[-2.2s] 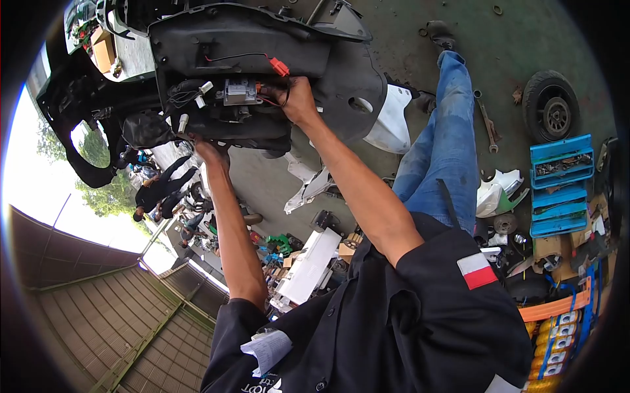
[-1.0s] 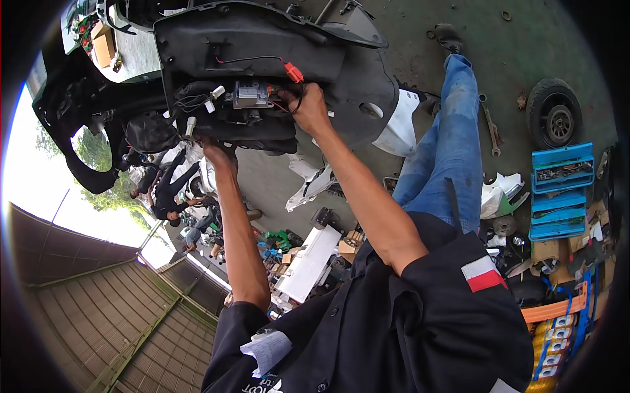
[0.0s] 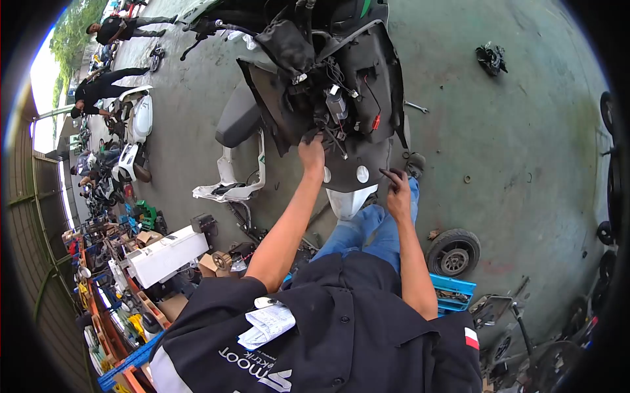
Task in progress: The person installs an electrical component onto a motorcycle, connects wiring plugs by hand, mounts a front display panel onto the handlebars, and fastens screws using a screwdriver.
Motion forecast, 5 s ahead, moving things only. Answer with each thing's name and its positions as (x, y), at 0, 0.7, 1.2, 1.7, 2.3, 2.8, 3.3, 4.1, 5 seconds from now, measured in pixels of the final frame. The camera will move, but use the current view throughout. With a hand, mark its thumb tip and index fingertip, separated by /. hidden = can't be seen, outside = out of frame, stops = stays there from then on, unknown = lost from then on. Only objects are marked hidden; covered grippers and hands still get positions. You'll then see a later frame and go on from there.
left hand: (319, 133)/(315, 130) (341, 123)/(337, 123) (346, 126)/(345, 126) (357, 137)/(354, 135) (350, 125)/(353, 127) (349, 128)/(349, 131) (351, 146)/(352, 150) (322, 132)/(318, 135) (327, 139)/(315, 144)
right hand: (388, 180)/(386, 170) (411, 188)/(408, 181) (419, 167)/(414, 164) (450, 134)/(445, 132) (463, 146)/(459, 144) (466, 149)/(461, 146) (471, 162)/(458, 145) (488, 176)/(483, 160) (483, 172)/(480, 162)

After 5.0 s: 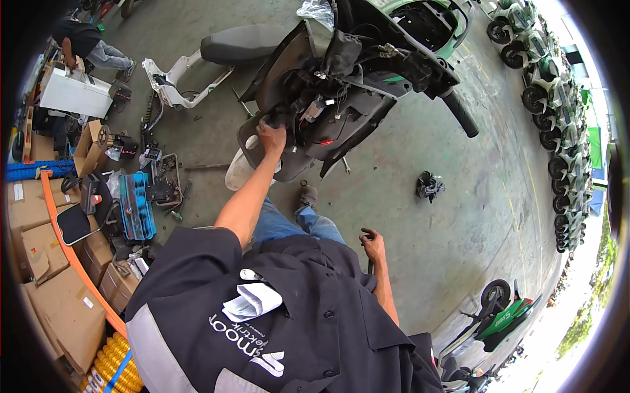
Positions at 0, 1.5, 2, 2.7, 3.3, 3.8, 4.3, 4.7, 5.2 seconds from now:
left hand: (284, 122)/(273, 117) (316, 111)/(311, 95) (305, 117)/(310, 97) (299, 116)/(311, 102) (230, 162)/(230, 163) (182, 189)/(169, 166) (166, 246)/(163, 244) (200, 272)/(203, 275) (212, 280)/(216, 283)
right hand: (361, 236)/(363, 229) (365, 232)/(366, 228) (369, 229)/(369, 226) (372, 229)/(374, 226) (313, 187)/(317, 169) (173, 151)/(163, 172) (180, 162)/(187, 165) (191, 186)/(194, 185) (144, 184)/(151, 181)

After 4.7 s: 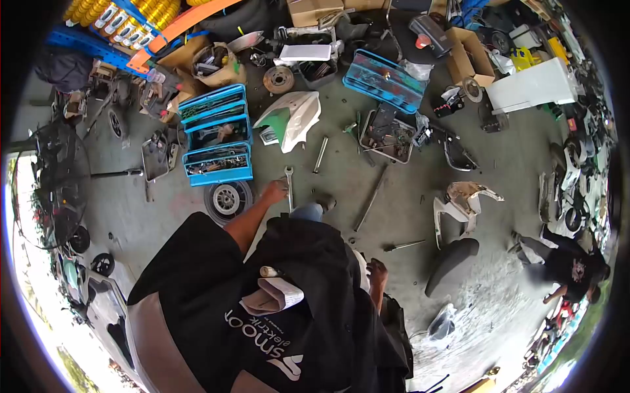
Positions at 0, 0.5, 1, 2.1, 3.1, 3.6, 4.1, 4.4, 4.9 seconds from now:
oval black display panel: (450, 102) (450, 102) (450, 102) (450, 102) (450, 102) (450, 102) (460, 100) (473, 111) (450, 183)
left hand: (287, 195)/(282, 190) (272, 205)/(266, 202) (291, 200)/(286, 199) (294, 158)/(294, 156) (385, 99)/(381, 102) (462, 105)/(458, 100) (468, 106)/(468, 99) (484, 105)/(479, 101) (475, 168)/(468, 169)
right hand: (373, 262)/(372, 259) (410, 207)/(406, 213) (415, 166)/(414, 165) (448, 180)/(447, 183) (453, 195)/(450, 196) (482, 189)/(477, 190) (457, 200)/(453, 200) (464, 193)/(460, 194) (450, 211)/(477, 208)

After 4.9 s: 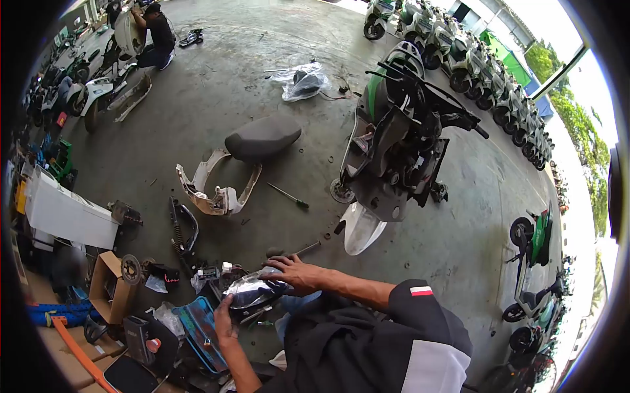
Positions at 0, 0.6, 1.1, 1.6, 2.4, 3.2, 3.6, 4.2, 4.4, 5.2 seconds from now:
oval black display panel: (256, 291) (391, 249) (452, 228) (449, 175) (443, 110) (441, 105) (444, 97) stops
left hand: (228, 298)/(233, 295) (370, 239)/(374, 250) (449, 154)/(440, 144) (442, 118)/(442, 111) (437, 125)/(438, 114) (427, 100)/(433, 88) (429, 99)/(434, 88) (426, 100)/(430, 88) (427, 91)/(432, 76) (427, 93)/(436, 84)
right hand: (289, 292)/(260, 277) (419, 261)/(419, 240) (466, 237)/(472, 226) (460, 179)/(469, 171) (461, 118)/(463, 109) (450, 118)/(457, 105) (452, 115)/(463, 110) (458, 112)/(464, 101) (458, 111)/(464, 102) (463, 114)/(466, 103)

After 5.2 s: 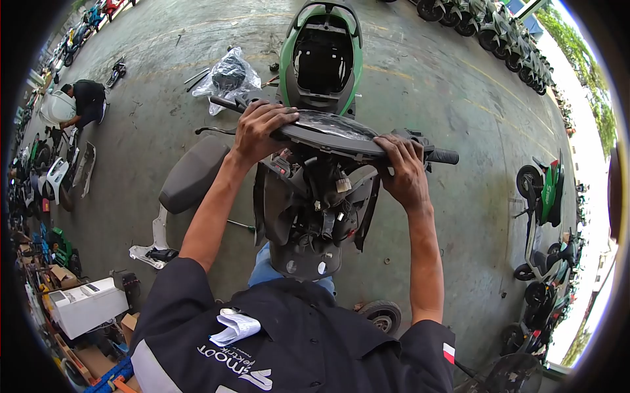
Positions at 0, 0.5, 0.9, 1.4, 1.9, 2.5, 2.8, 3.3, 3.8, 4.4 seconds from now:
oval black display panel: (330, 133) (328, 133) (323, 136) (324, 139) (329, 137) (331, 137) (338, 139) (324, 138) (413, 207) hidden
left hand: (289, 139)/(298, 115) (290, 141)/(293, 114) (282, 138)/(277, 122) (285, 136)/(277, 119) (271, 142)/(275, 120) (282, 140)/(277, 122) (287, 147)/(286, 129) (289, 153)/(285, 128) (307, 309)/(313, 299) (345, 392)/(353, 392)
right hand: (380, 162)/(383, 138) (384, 157)/(382, 139) (370, 160)/(379, 143) (355, 156)/(377, 142) (361, 155)/(376, 147) (359, 156)/(374, 150) (358, 158)/(368, 145) (364, 176)/(382, 159) (311, 360)/(321, 360) (229, 361)/(229, 365)

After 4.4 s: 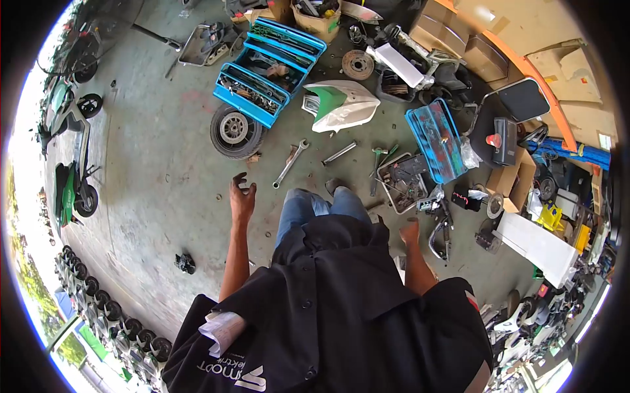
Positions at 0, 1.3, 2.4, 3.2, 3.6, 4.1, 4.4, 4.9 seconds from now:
long green-handled screwdriver: (301, 371) (301, 371) hidden (303, 68) (261, 84) (293, 85) stops
left hand: (254, 184)/(243, 173) (274, 103)/(274, 99) (262, 101)/(260, 98) (256, 100)/(256, 95) (255, 103)/(256, 100) stops
right hand: (404, 226)/(409, 216) (341, 231)/(340, 233) (371, 205)/(378, 208) (312, 90)/(314, 79) (281, 100)/(280, 95) (303, 112)/(307, 103) stops

